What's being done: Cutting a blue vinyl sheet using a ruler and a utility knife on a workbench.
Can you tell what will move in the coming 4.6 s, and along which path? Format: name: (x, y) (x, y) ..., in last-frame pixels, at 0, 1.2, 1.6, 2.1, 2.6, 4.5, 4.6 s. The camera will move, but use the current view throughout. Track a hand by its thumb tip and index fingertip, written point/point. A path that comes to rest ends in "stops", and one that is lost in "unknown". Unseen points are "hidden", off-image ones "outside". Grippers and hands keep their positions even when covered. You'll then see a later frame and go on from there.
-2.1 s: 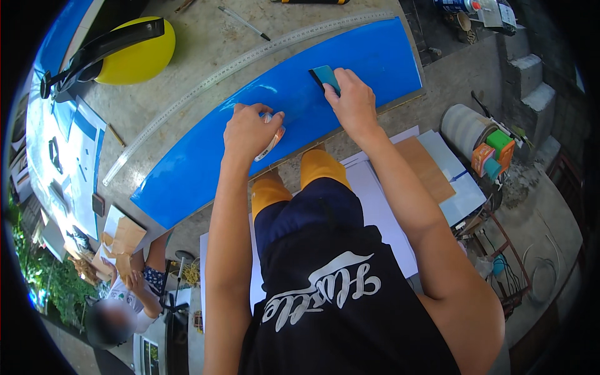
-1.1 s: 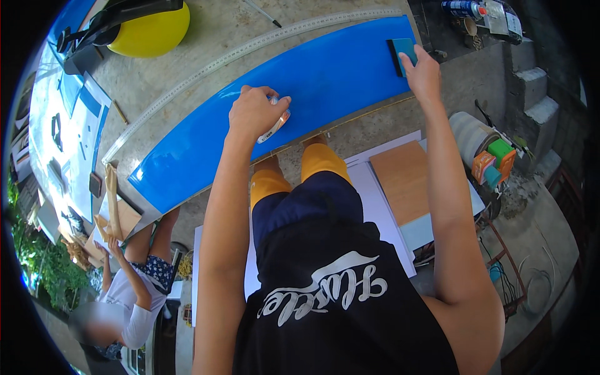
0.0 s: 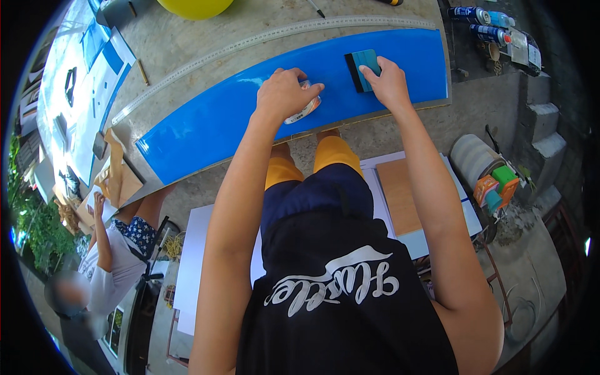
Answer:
teal squeegee with black felt edge: (363, 70) (353, 74) (340, 78) (326, 82) (324, 83) (291, 94) (289, 96)
roll of clear tape: (304, 105) (285, 105) (285, 105) (272, 108) (260, 111) (231, 124) (232, 124)
left hand: (320, 88)/(299, 81) (299, 104)/(280, 102) (295, 102)/(280, 104) (283, 107)/(267, 104) (268, 112)/(257, 110) (239, 125)/(226, 120) (239, 126)/(226, 120)
right hand: (360, 67)/(375, 72) (349, 69)/(362, 75) (335, 74)/(349, 79) (322, 80)/(336, 82) (319, 81)/(336, 78) (286, 94)/(303, 92) (285, 95)/(301, 93)

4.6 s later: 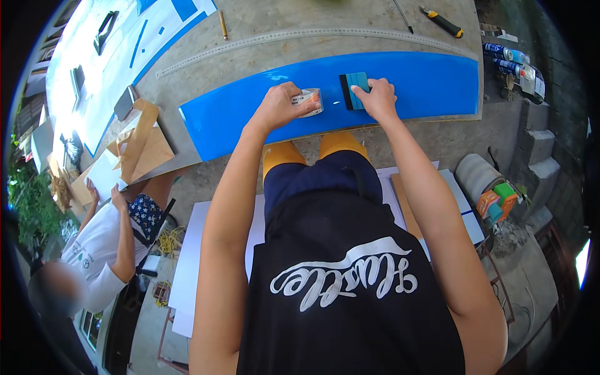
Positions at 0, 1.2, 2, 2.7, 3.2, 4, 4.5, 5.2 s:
teal squeegee with black felt edge: (354, 91) (336, 95) (313, 99) (301, 101) (289, 104) (269, 110) (266, 112) (254, 115)
roll of clear tape: (307, 103) (280, 111) (257, 119) (260, 117) (254, 120) (242, 123) (223, 131) (227, 130)
left hand: (319, 105)/(298, 99) (290, 118)/(279, 110) (267, 125)/(256, 116) (266, 121)/(254, 117) (262, 128)/(255, 114) (249, 129)/(244, 121) (231, 136)/(223, 129) (234, 133)/(229, 121)
right hand: (352, 89)/(365, 91) (338, 92)/(355, 88) (317, 97)/(332, 97) (308, 98)/(324, 100) (297, 101)/(314, 97) (280, 107)/(296, 107) (278, 107)/(294, 106) (266, 112)/(282, 107)

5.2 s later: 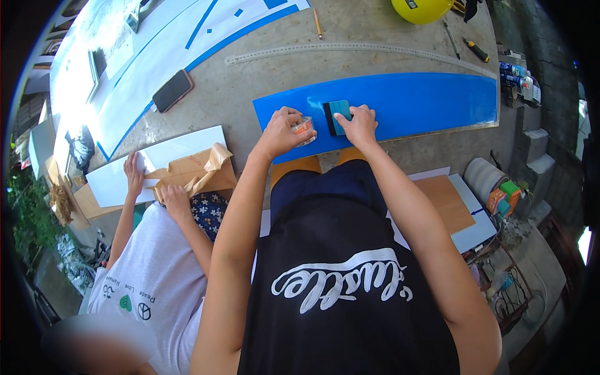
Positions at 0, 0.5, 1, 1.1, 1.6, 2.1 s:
teal squeegee with black felt edge: (337, 117) (344, 116) (382, 113) stops
roll of clear tape: (303, 131) (294, 132) (287, 136) (287, 138) (290, 138) (295, 134)
yellow and black utility knife: (476, 51) (476, 51) (476, 51) (471, 48) (466, 63) (344, 131)
left hand: (313, 134)/(302, 122) (305, 133)/(298, 113) (296, 141)/(291, 121) (295, 143)/(291, 124) (299, 140)/(300, 121) (305, 138)/(306, 119)
right hand: (335, 117)/(348, 113) (337, 119)/(347, 114) (471, 63)/(474, 50) (472, 59)/(474, 45) (464, 68)/(461, 68) (340, 140)/(342, 127)

